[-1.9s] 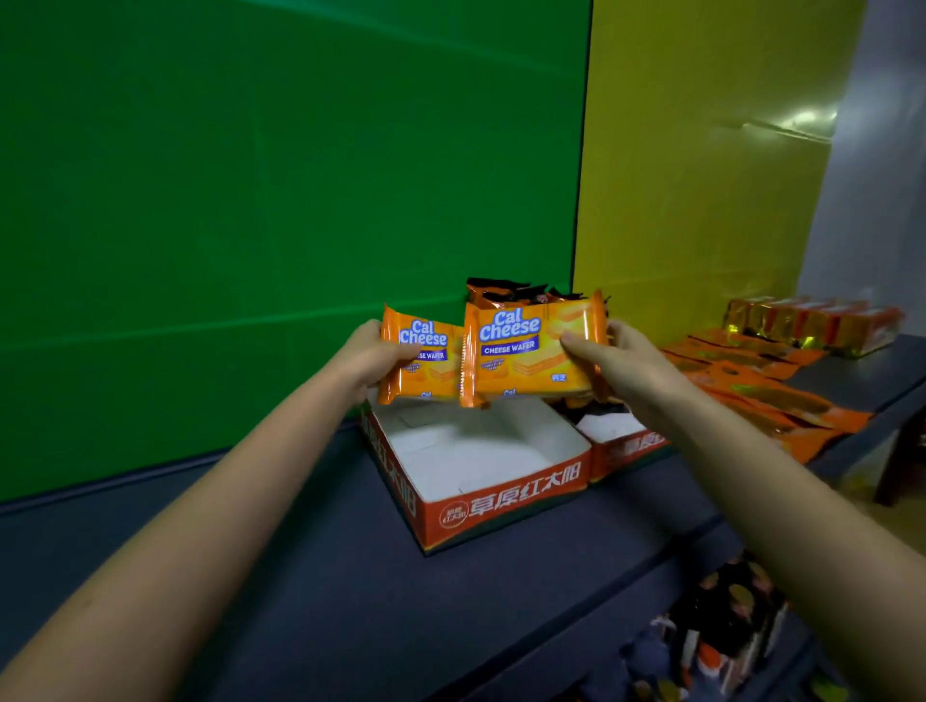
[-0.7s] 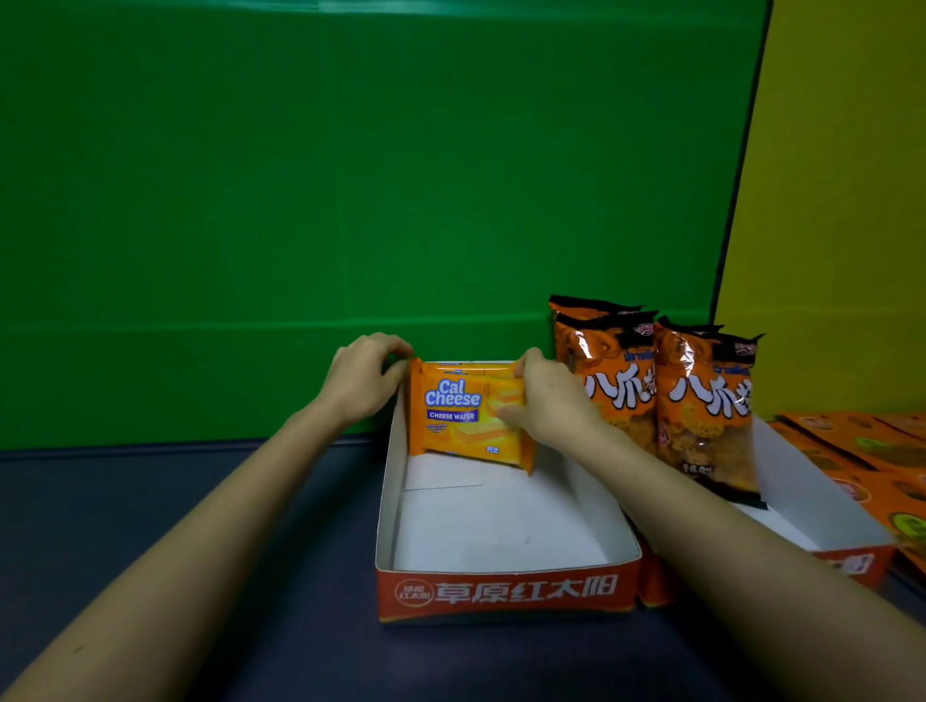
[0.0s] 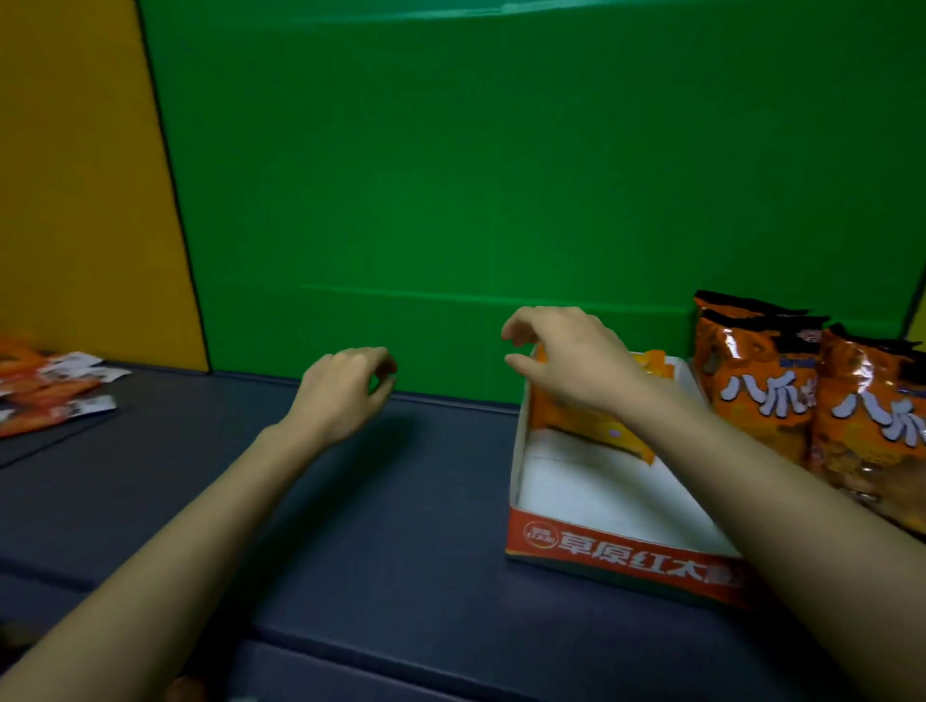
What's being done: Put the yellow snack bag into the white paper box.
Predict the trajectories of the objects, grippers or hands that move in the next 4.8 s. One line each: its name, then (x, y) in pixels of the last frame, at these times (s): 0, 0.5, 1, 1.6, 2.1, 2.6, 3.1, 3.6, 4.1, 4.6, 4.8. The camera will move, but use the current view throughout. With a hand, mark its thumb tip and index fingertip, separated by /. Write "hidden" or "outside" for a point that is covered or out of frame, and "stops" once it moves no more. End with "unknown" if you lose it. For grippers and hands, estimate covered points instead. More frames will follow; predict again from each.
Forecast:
left hand: (395, 367)/(395, 359) outside outside outside outside outside outside outside outside outside outside
right hand: (507, 352)/(502, 330) (102, 418)/(121, 391) outside outside outside outside outside outside outside outside outside

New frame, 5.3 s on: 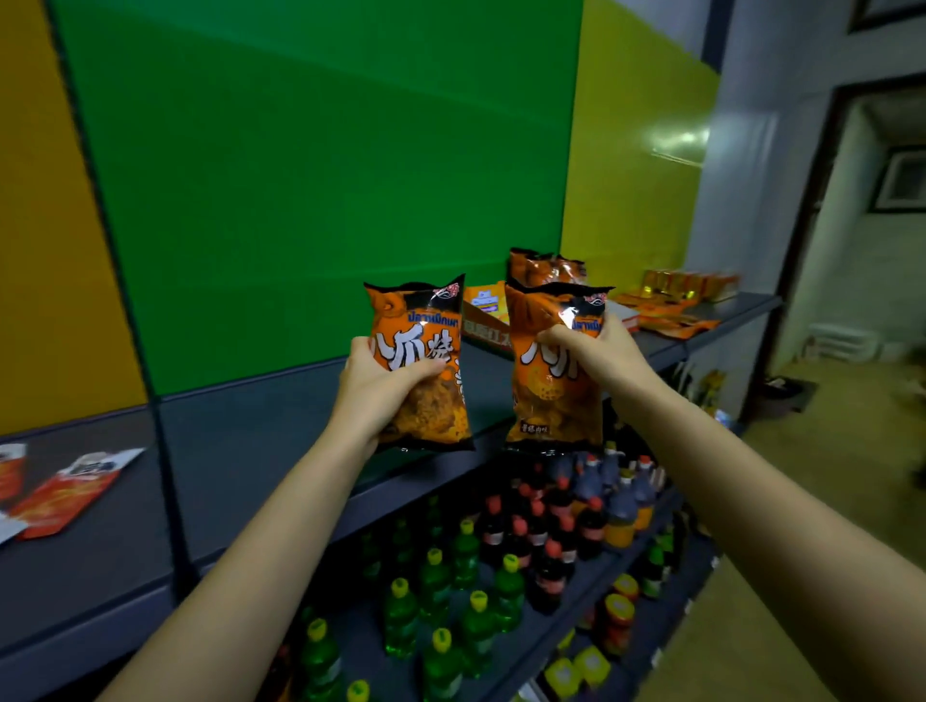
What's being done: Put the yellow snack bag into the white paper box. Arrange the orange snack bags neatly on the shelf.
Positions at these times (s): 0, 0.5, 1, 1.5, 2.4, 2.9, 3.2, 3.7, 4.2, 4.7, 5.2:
orange and black puffed snack bag: (420, 363) (558, 286) (574, 259) (568, 268) (564, 299) stops
orange and black puffed snack bag: (557, 366) (660, 304) (661, 272) (653, 248) (601, 291) stops
left hand: (444, 359)/(400, 339) (592, 278)/(546, 270) (605, 247)/(566, 248) (592, 258)/(554, 261) (585, 290)/(551, 267) (573, 281)/(556, 273) (522, 302)/(508, 303) (396, 421)/(368, 434) outside unknown
right hand: (531, 327)/(568, 313) (646, 270)/(676, 269) (653, 248)/(673, 247) (646, 231)/(657, 224) (597, 279)/(600, 265) (600, 261)/(597, 243) (550, 294)/(538, 287) (436, 381)/(412, 373) (141, 536)/(108, 527) outside outside

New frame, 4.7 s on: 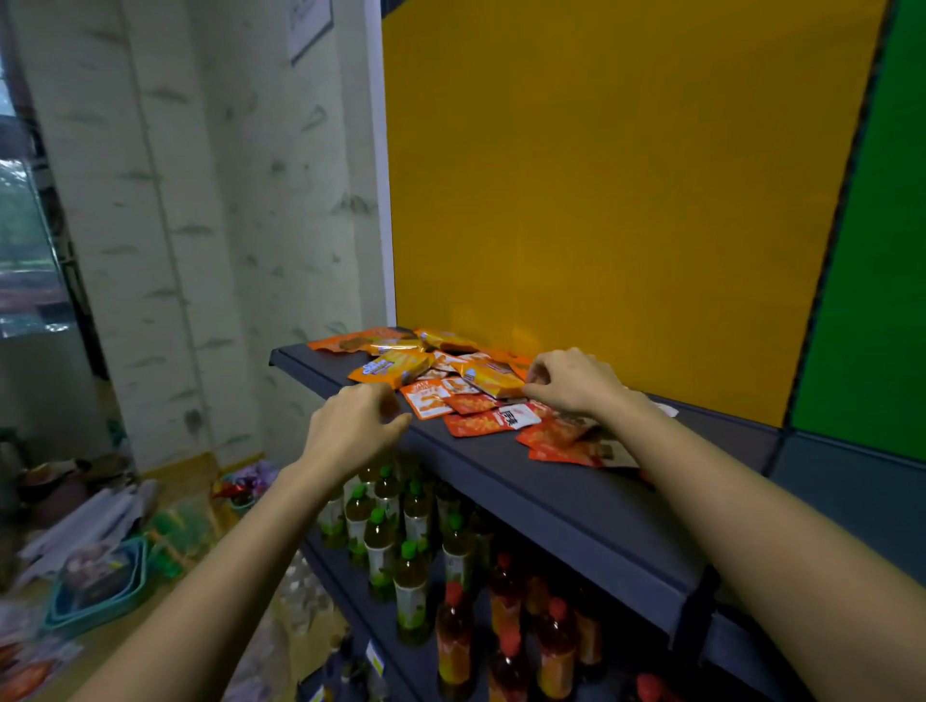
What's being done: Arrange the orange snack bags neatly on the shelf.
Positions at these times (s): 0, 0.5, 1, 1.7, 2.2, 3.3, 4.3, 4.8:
flat orange spicy stick packet: (354, 342) (354, 342) (354, 342) (357, 337) (355, 339) (574, 328) hidden hidden
flat orange spicy stick packet: (509, 359) (509, 359) (508, 357) (501, 308) (472, 327) (826, 491) hidden hidden
left hand: (411, 407)/(398, 407) (396, 360)/(388, 362) (360, 334)/(358, 335) (356, 340)/(339, 338) (348, 342)/(337, 336) (563, 332)/(561, 319) unknown
right hand: (518, 386)/(527, 380) (520, 356)/(551, 367) (474, 354)/(538, 370) (511, 287)/(513, 289) (487, 309)/(486, 312) (899, 493)/outside unknown

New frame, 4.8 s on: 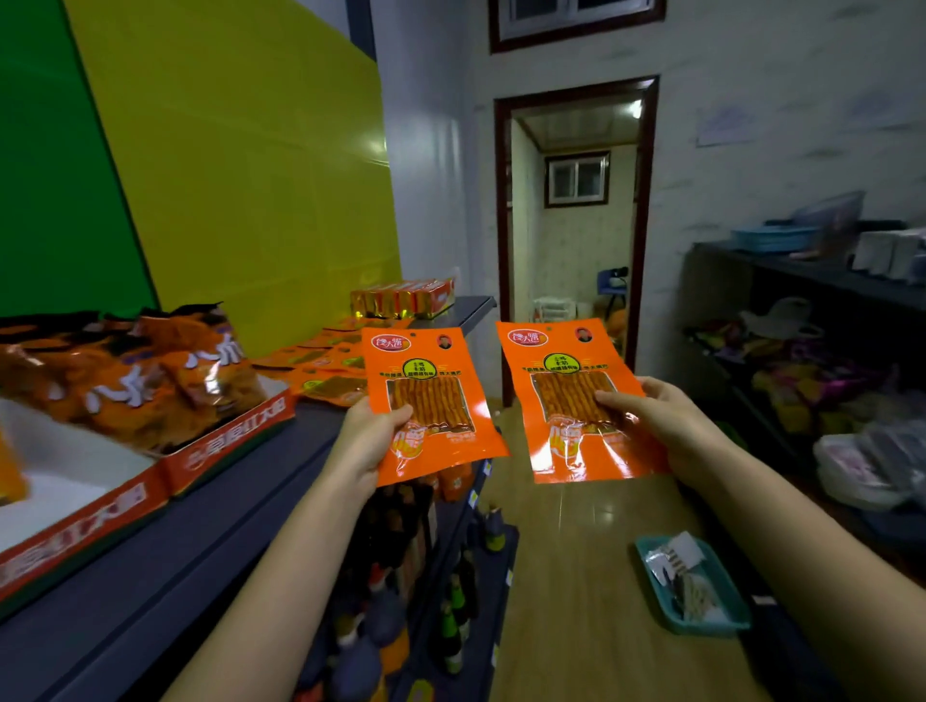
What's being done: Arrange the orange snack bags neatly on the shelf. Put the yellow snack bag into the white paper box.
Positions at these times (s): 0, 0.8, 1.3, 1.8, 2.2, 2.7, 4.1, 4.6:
flat orange spicy stick packet: (428, 401) (455, 321) (425, 307) (417, 320) (420, 326) (428, 323) hidden hidden
flat orange spicy stick packet: (577, 398) (536, 323) (468, 307) (434, 318) (430, 321) (447, 306) hidden hidden
left hand: (413, 402)/(408, 385) (452, 327)/(436, 321) (417, 315)/(407, 308) (405, 327)/(384, 325) (405, 334)/(383, 334) (408, 336)/(400, 341) unknown
right hand: (590, 389)/(605, 380) (545, 314)/(544, 311) (474, 298)/(475, 296) (437, 310)/(433, 308) (432, 314)/(431, 311) (429, 306)/(415, 303) unknown

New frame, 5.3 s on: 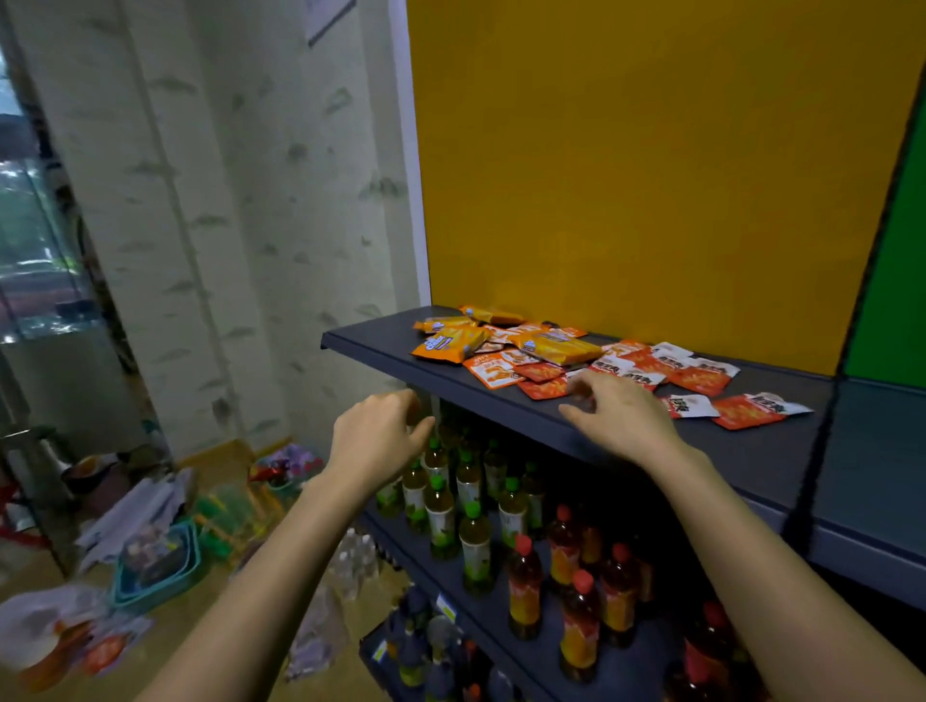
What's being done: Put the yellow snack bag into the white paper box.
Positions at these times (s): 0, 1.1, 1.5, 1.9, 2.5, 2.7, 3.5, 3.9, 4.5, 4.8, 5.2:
yellow Cal Cheese wafer pack: (451, 343) (453, 343) (457, 343) (458, 335) (497, 321) (562, 340) outside outside hidden hidden outside
yellow Cal Cheese wafer pack: (557, 347) (549, 347) (551, 346) (545, 337) (590, 342) (665, 378) hidden hidden hidden hidden hidden
left hand: (433, 406)/(416, 406) (454, 342)/(433, 336) (454, 342)/(450, 334) (444, 332)/(449, 321) (484, 303)/(482, 304) (548, 318)/(547, 317) outside outside unknown
right hand: (557, 399)/(563, 383) (542, 329)/(589, 352) (533, 333)/(596, 337) (537, 326)/(571, 334) (605, 332)/(619, 346) (700, 376)/(698, 388) unknown

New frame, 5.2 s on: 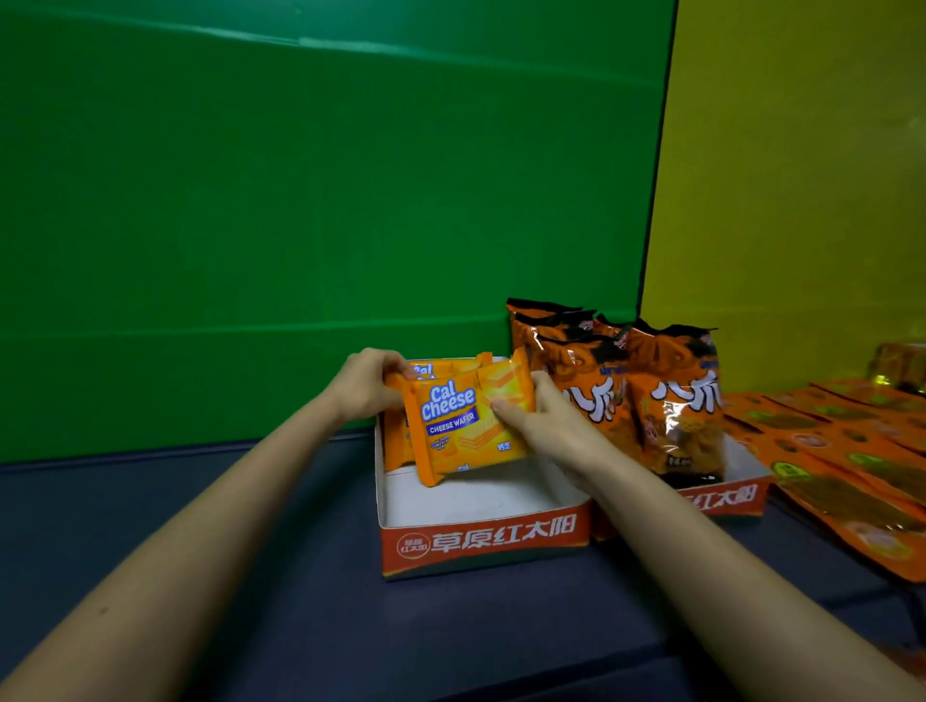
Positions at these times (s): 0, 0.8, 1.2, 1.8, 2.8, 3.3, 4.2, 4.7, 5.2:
yellow Cal Cheese wafer pack: (470, 417) (445, 429) (445, 429) hidden hidden hidden hidden hidden hidden
left hand: (403, 398)/(412, 379) (294, 381)/(301, 367) outside unknown
right hand: (489, 401)/(502, 381) (415, 393)/(416, 350) (98, 488)/(107, 440) outside outside outside outside outside outside

